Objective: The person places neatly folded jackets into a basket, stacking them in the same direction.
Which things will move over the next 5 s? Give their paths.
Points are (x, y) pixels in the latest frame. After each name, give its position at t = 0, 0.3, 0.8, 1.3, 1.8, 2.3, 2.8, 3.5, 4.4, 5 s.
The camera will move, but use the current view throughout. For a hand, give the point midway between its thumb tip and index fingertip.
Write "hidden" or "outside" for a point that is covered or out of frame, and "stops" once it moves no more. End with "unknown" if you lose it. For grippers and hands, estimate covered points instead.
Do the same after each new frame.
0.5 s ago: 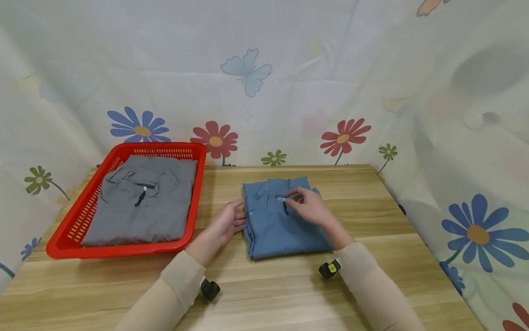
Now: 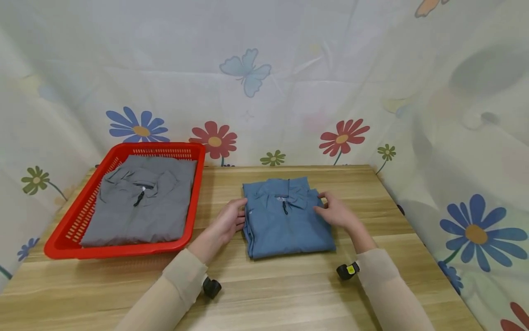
folded blue jacket: (287, 219) (287, 219) (287, 219) (285, 220) (282, 221) (280, 219) (272, 213) (251, 206) (218, 198) (191, 194)
left hand: (242, 199) (246, 196) (250, 203) (249, 206) (247, 206) (245, 203) (233, 196) (211, 187) (180, 180) (156, 175)
right hand: (310, 199) (309, 199) (306, 205) (303, 209) (300, 208) (298, 204) (290, 196) (273, 186) (242, 178) (221, 175)

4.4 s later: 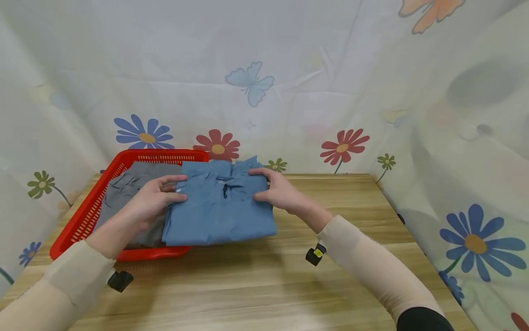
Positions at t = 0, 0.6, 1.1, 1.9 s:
folded blue jacket: (222, 203) (196, 199) (174, 202) (148, 202)
left hand: (185, 185) (161, 180) (143, 186) (119, 186)
right hand: (246, 184) (226, 181) (207, 183) (186, 187)

